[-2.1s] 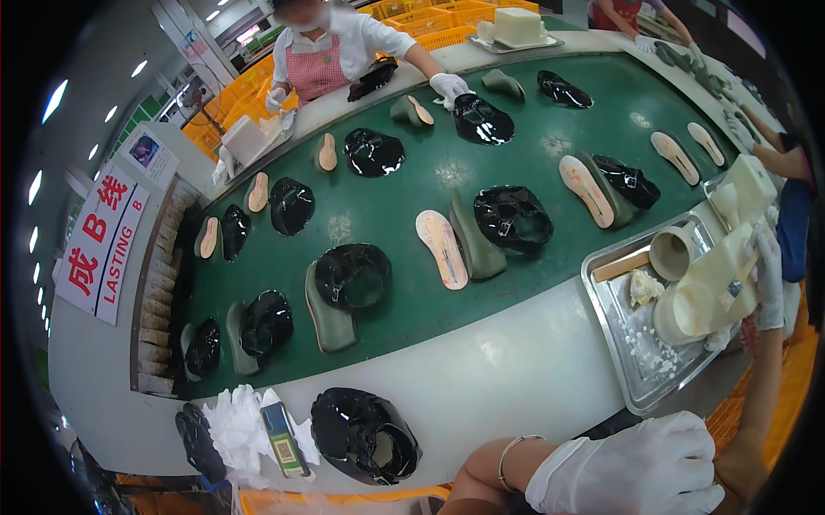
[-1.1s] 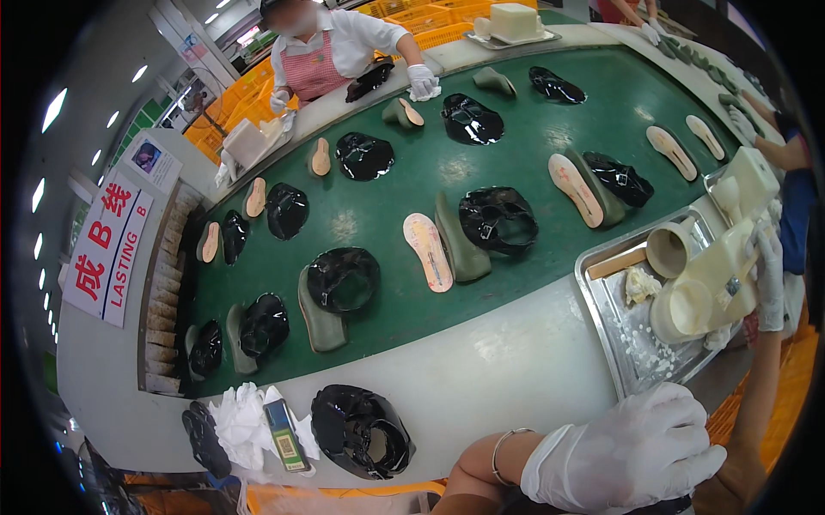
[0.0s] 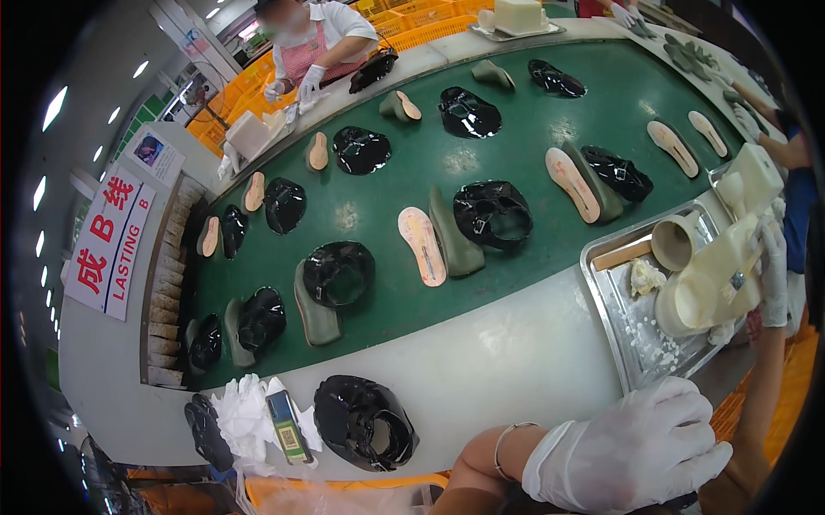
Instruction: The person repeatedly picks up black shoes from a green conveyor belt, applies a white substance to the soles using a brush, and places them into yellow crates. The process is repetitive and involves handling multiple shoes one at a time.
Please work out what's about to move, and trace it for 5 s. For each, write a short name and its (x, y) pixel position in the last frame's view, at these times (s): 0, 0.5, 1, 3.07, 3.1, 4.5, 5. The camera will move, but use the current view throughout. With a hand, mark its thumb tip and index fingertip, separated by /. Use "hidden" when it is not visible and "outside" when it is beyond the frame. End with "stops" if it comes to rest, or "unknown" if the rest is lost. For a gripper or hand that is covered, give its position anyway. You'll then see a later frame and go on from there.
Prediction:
left hand: (702, 472)/(726, 456) (696, 480)/(717, 462) outside/(691, 488) (358, 371)/(273, 262) (353, 371)/(279, 260) (464, 386)/(247, 298) (543, 346)/(321, 380)

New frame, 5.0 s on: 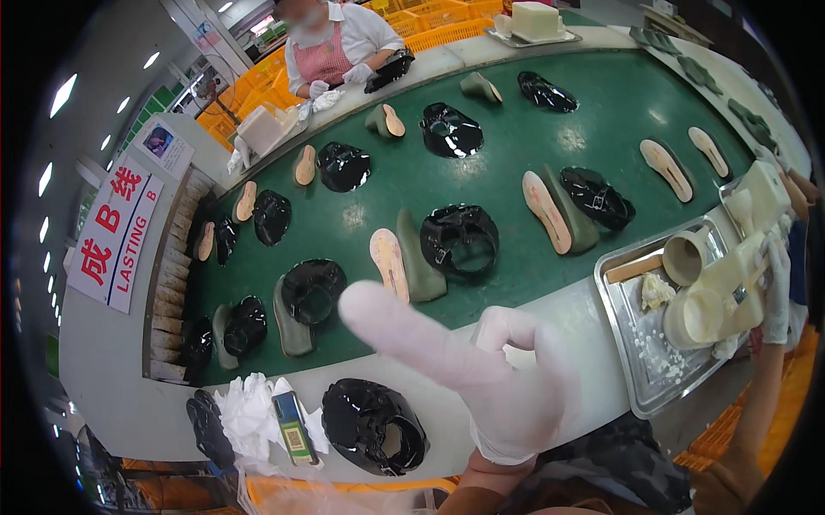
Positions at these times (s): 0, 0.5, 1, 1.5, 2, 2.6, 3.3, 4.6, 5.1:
left hand: (567, 358)/(405, 399) (595, 408)/(480, 475) (568, 313)/(426, 272) (585, 333)/(514, 252) (570, 348)/(405, 336) (601, 319)/(489, 258) (595, 334)/(458, 303) (563, 323)/(457, 257) (526, 336)/(411, 270)

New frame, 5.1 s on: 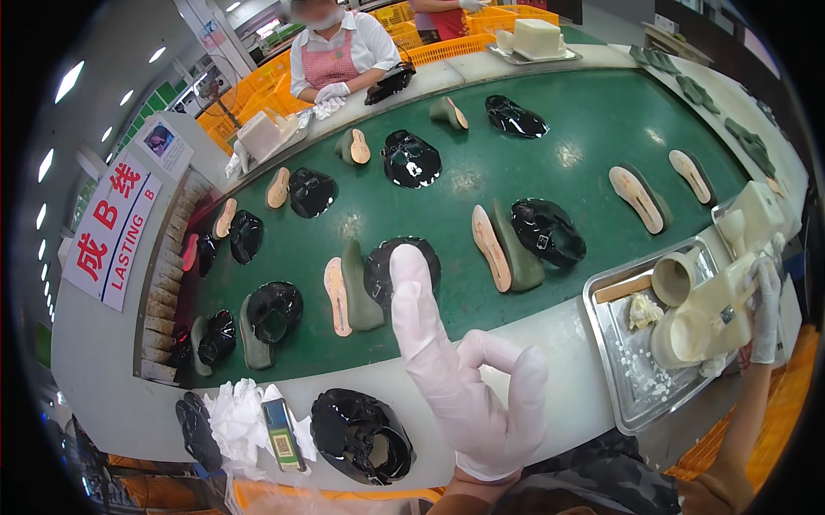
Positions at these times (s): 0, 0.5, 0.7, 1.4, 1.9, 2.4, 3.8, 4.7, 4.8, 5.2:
left hand: (509, 355)/(405, 292) (357, 497)/(303, 456) (357, 497)/(307, 455) (343, 505)/(299, 461) (366, 496)/(311, 452) (364, 499)/(294, 448) (354, 478)/(293, 424) (380, 493)/(310, 433) (375, 492)/(309, 436) (532, 455)/(494, 385)

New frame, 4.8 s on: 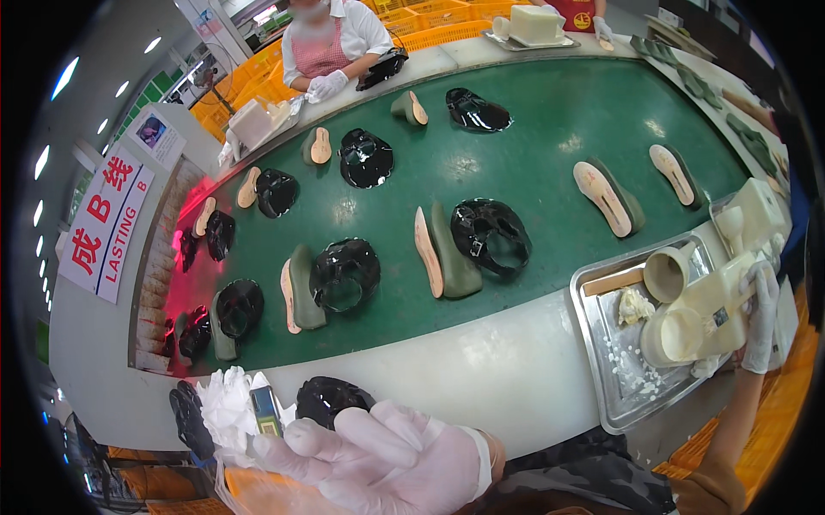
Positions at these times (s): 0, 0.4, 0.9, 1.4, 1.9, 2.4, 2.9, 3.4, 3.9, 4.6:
black glossy shoe upper with mesh lining: (333, 399) (333, 399) (333, 399) (333, 399) (333, 399) (333, 399) (372, 452) (347, 459) (399, 447) (581, 436)
wooden-handled glue brush: (735, 304) (732, 300) (734, 293) (732, 296) (729, 293) (728, 289) (728, 285) (728, 291) (727, 319) (697, 347)
left hand: (336, 487)/(275, 429) (483, 469)/(440, 396) unknown
right hand: (760, 269)/(754, 277) (757, 265)/(751, 271) (756, 265)/(750, 267) (755, 267)/(749, 270) (750, 264)/(743, 264) (750, 263)/(744, 260) (752, 259)/(744, 252) (750, 265)/(743, 262) (753, 299)/(745, 299) (697, 350)/(697, 343)

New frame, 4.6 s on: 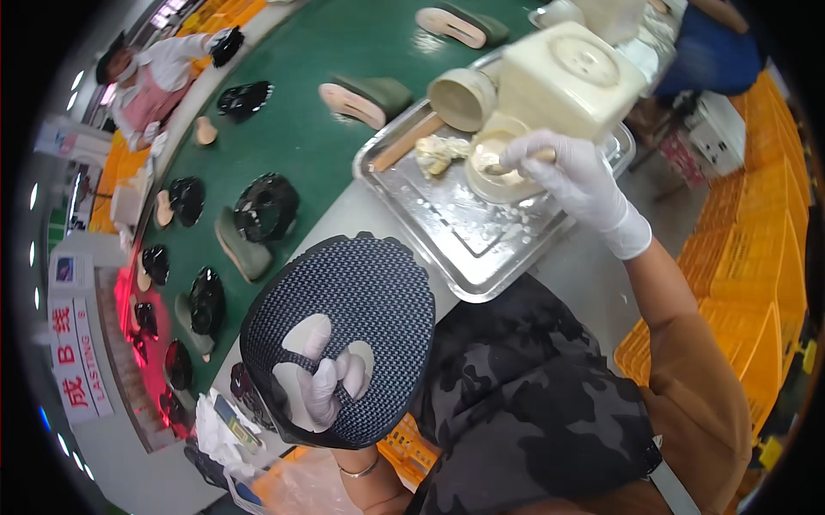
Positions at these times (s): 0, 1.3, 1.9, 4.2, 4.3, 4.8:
black glossy shoe upper with mesh lining: (338, 337) (461, 277) (439, 260) (454, 250) (451, 256) (398, 245)
wooden-handled glue brush: (522, 161) (564, 125) (560, 135) (577, 215) (574, 221) (551, 135)
left hand: (322, 368)/(318, 321) (439, 276)/(449, 246) (419, 293)/(407, 246) (421, 253)/(423, 234) (415, 259)/(419, 242) (400, 254)/(387, 236)
right hand: (524, 164)/(519, 156) (536, 124)/(528, 104) (582, 123)/(561, 110) (590, 190)/(579, 164) (584, 196)/(575, 168) (553, 139)/(564, 105)

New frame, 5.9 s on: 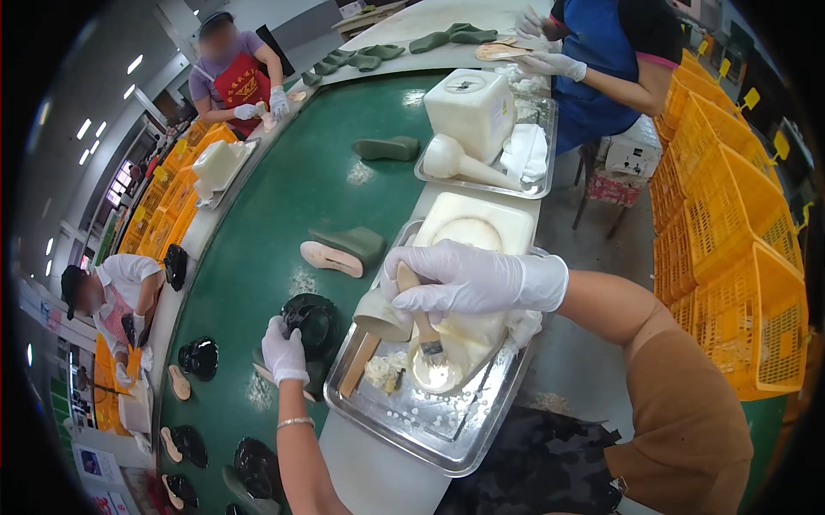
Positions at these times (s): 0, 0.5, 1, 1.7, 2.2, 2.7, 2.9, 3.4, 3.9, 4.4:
black glossy shoe upper with mesh lining: (311, 323) (306, 362) stops
black glossy shoe upper with mesh lining: outside outside outside outside outside (401, 492) (429, 483) (451, 480) (433, 478) (406, 476)
wooden-handled glue brush: (420, 313) (422, 314) (419, 311) (425, 310) (444, 384) (449, 384) (436, 399) (428, 411) (443, 395) (466, 385)
left hand: (295, 334)/(283, 323) outside outside outside outside (383, 507)/(385, 481) (412, 492)/(421, 464) (439, 477)/(453, 456) (425, 484)/(429, 462) (410, 489)/(390, 466)
right hand: (401, 301)/(405, 299) (402, 294)/(404, 293) (398, 281)/(402, 282) (405, 277)/(407, 278) (450, 392)/(435, 385) (457, 374)/(447, 368) (445, 390)/(427, 382) (419, 430)/(407, 416) (436, 392)/(427, 387) (478, 361)/(463, 359)

